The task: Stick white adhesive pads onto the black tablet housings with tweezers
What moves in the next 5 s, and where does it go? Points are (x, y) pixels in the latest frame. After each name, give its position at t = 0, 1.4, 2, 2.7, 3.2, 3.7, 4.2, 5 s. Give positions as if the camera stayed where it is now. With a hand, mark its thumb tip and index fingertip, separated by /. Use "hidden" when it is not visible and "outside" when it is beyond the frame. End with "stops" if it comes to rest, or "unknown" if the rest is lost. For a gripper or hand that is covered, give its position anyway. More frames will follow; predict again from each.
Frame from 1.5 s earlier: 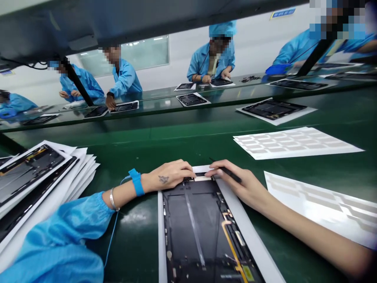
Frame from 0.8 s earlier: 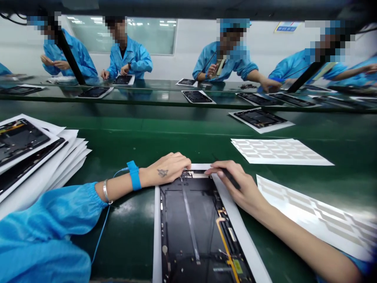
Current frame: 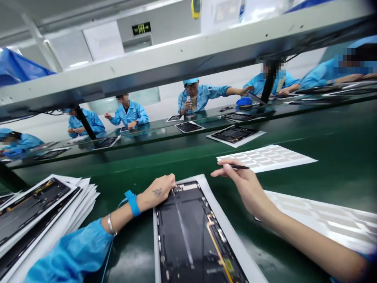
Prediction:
black tablet housing on white sheet: (191, 234) (138, 155) stops
black tablet housing on white sheet: (236, 135) (224, 137) (218, 140) (199, 223) (210, 273) (210, 273) (210, 273) (213, 265)
black tweezers: (234, 166) (212, 138) (203, 140) (307, 168) (339, 193) (328, 192) (324, 192) (248, 186)
white adhesive pad: hidden hidden hidden hidden hidden (299, 207) (298, 208) (233, 202)
left hand: (174, 180)/(171, 186) (183, 185)/(187, 176) (182, 185)/(185, 175) outside (275, 235)/(281, 224) (294, 226)/(310, 221) (290, 224)/(310, 222) (196, 188)/(196, 188)
right hand: (223, 162)/(219, 165) (210, 144)/(211, 140) (198, 149)/(199, 144) (290, 168)/(268, 167) (327, 188)/(320, 199) (311, 188)/(313, 198) (306, 185)/(315, 199) unknown

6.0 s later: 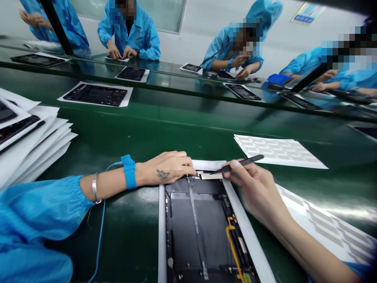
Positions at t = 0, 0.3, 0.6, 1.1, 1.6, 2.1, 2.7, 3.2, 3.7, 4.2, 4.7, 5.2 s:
black tweezers: (237, 164) (238, 165) (237, 164) (238, 164) (237, 164) (236, 165) (227, 175) (226, 177) (248, 169) (244, 169) (251, 166) (198, 175)
left hand: (187, 171)/(193, 176) (187, 171)/(193, 175) (188, 170)/(195, 175) (187, 170)/(193, 175) (188, 170)/(195, 174) (186, 170)/(197, 174) (186, 170)/(196, 174) (185, 170)/(195, 174) (188, 171)/(203, 175) (188, 172)/(203, 177) (198, 176)/(213, 176) (184, 177)/(192, 180)
right hand: (230, 161)/(227, 171) (230, 162)/(227, 171) (230, 162)/(227, 171) (230, 162)/(228, 172) (229, 161)/(226, 172) (226, 162)/(224, 176) (215, 173)/(208, 173) (215, 176)/(208, 175) (241, 166)/(232, 171) (238, 165)/(232, 173) (238, 166)/(228, 166) (204, 174)/(201, 180)

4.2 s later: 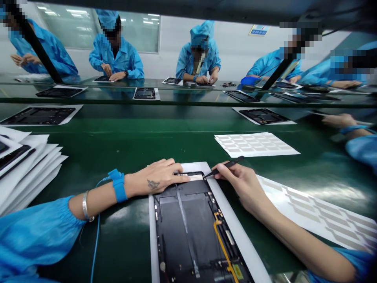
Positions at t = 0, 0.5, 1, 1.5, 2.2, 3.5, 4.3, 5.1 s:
black tablet housing on white sheet: (193, 230) (193, 230) (193, 230) (193, 230) (193, 230) (187, 159) (97, 116) (97, 116)
black tablet housing on white sheet: (263, 116) (263, 116) (263, 116) (263, 116) (263, 116) (263, 116) (263, 116) (225, 113)
black tweezers: (223, 167) (225, 163) (185, 179) (211, 178) (208, 183) (249, 149) (193, 165) (209, 108)
left hand: (175, 177)/(190, 179) (185, 179)/(199, 178) (172, 182)/(180, 184) (172, 182)/(183, 183) (173, 182)/(183, 183) (148, 120)/(146, 123) (172, 157)/(175, 147) (174, 158)/(179, 150)
right hand: (216, 164)/(215, 172) (215, 165)/(208, 166) (190, 177)/(188, 183) (203, 176)/(196, 179) (198, 180)/(190, 182) (237, 144)/(226, 146) (198, 158)/(193, 162) (206, 116)/(209, 113)

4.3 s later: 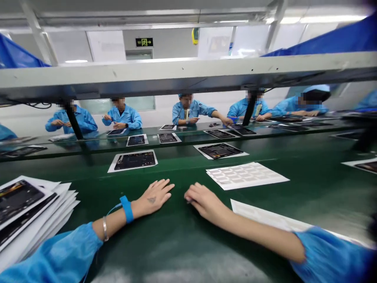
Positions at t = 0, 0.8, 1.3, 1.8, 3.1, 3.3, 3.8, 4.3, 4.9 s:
black tablet housing on white sheet: (220, 150) (215, 151) (212, 152) (210, 152) (186, 272) stops
black tweezers: (190, 201) (200, 148) hidden hidden (365, 227) (304, 212) (269, 202) (266, 201) (264, 201)
left hand: (170, 194)/(173, 185) (171, 195)/(176, 187) (172, 195)/(176, 188) (172, 195)/(176, 187) outside (229, 255)/(225, 245) (242, 234)/(253, 226) (244, 236)/(255, 228) (243, 235)/(256, 230)
right hand: (192, 194)/(189, 198) (199, 154)/(201, 151) unknown

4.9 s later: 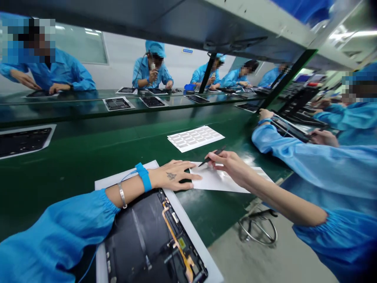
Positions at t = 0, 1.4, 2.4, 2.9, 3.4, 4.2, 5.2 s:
black tweezers: (212, 157) (154, 163) (152, 163) (153, 163) (154, 162) (148, 176) (165, 162)
white adhesive pad: (197, 168) (144, 180) (143, 180) (144, 180) (144, 180) (140, 182) (147, 180)
left hand: (194, 187)/(203, 179) (123, 187)/(134, 186) (123, 187)/(134, 186) (123, 187)/(134, 185) (122, 187)/(136, 183) (121, 186)/(135, 184) (125, 187)/(141, 184)
right hand: (207, 151)/(209, 160) (146, 164)/(153, 170) (144, 164)/(152, 169) (144, 164)/(152, 169) (144, 165)/(152, 170) (140, 179)/(138, 181) (155, 164)/(160, 170)

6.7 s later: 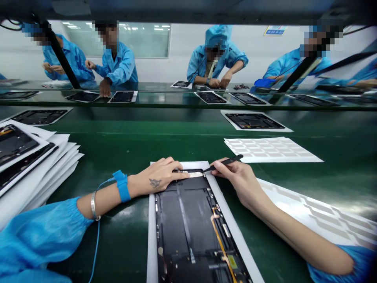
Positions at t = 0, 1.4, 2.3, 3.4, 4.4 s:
black tablet housing on white sheet: (194, 226) (194, 226) (194, 226) (186, 144) (156, 108)
black tablet housing on white sheet: (254, 121) (254, 121) (254, 121) (254, 121) (227, 113)
black tweezers: (224, 163) (183, 175) (215, 176) (246, 152) (219, 165)
left hand: (173, 175)/(190, 176) (173, 175)/(176, 178) (175, 174)/(181, 178) (151, 116)/(149, 119) (197, 122)/(200, 119)
right hand: (213, 162)/(213, 168) (191, 175)/(188, 179) (210, 174)/(206, 180) (237, 146)/(227, 152) (215, 159)/(214, 168)

